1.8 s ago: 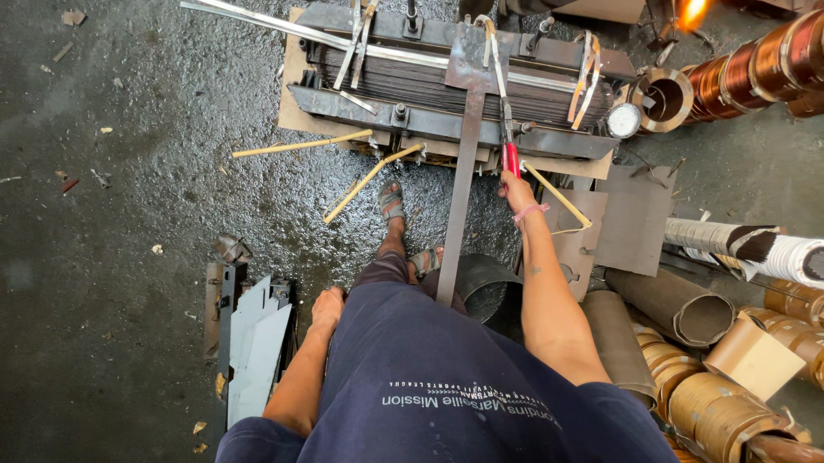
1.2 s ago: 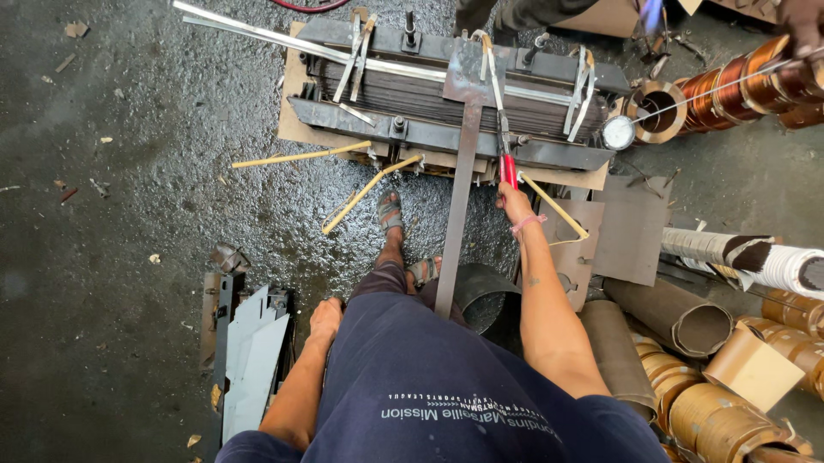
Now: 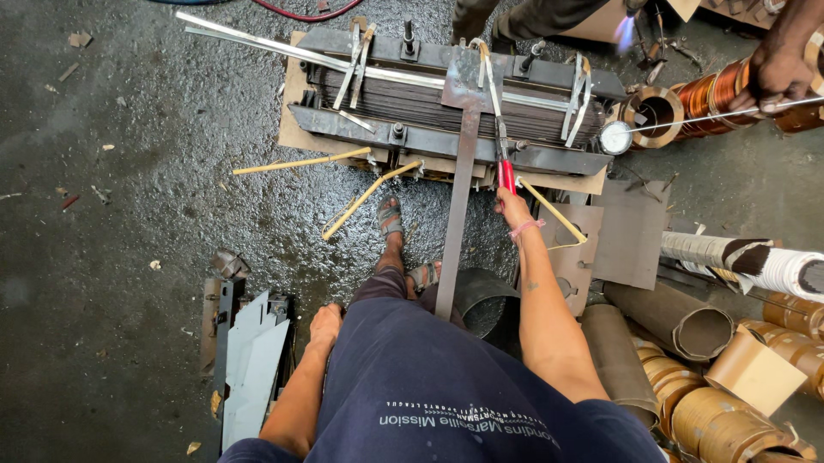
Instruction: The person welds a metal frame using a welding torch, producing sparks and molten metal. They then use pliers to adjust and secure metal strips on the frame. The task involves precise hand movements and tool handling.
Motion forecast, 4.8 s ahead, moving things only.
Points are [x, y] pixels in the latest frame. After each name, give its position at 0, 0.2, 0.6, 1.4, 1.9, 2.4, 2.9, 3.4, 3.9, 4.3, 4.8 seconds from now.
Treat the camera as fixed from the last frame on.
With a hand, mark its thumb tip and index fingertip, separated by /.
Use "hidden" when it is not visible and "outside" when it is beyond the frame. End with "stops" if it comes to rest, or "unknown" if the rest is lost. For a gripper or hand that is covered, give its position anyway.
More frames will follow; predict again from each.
red-handled pliers: [505, 159] [505, 160] [505, 161] [504, 160] [504, 160] [505, 160] [502, 169] [499, 195] [504, 166] [561, 55] [548, 64]
right hand: [496, 186]/[492, 198] [495, 188]/[491, 200] [494, 188]/[491, 199] [496, 188]/[492, 200] [496, 188]/[493, 199] [493, 185]/[487, 194] [495, 193]/[493, 189] [501, 227]/[498, 218] [502, 195]/[488, 203] [521, 105]/[518, 101] [513, 106]/[511, 108]

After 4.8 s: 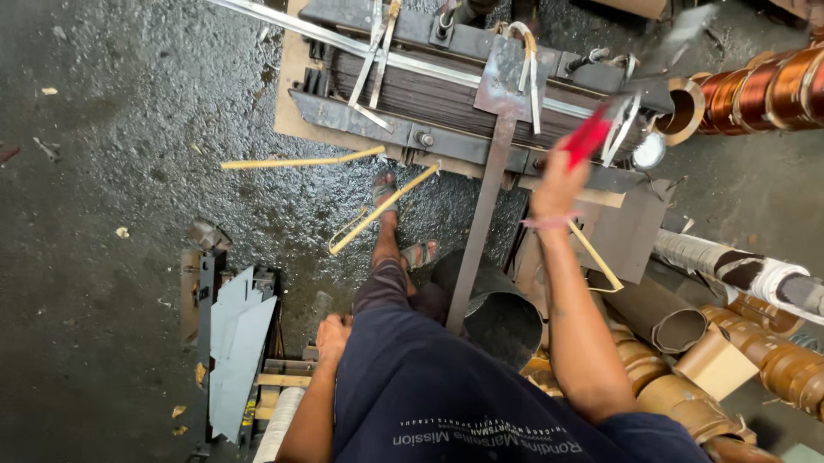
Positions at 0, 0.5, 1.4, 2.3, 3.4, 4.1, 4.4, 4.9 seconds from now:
red-handled pliers: [615, 105] [535, 209] [525, 269] [525, 267] [425, 175] [429, 159] [426, 158] [487, 229]
left hand: [351, 314]/[345, 318] [354, 311]/[347, 314] [369, 149]/[366, 124] [374, 126]/[376, 111] [369, 132]/[371, 118] [365, 127]/[365, 116] stops
right hand: [567, 147]/[562, 144] [497, 242]/[501, 246] [500, 304]/[501, 312] [501, 303]/[500, 310] [427, 214]/[427, 220] [422, 189]/[431, 198] [425, 191]/[436, 203] [475, 271]/[475, 268]

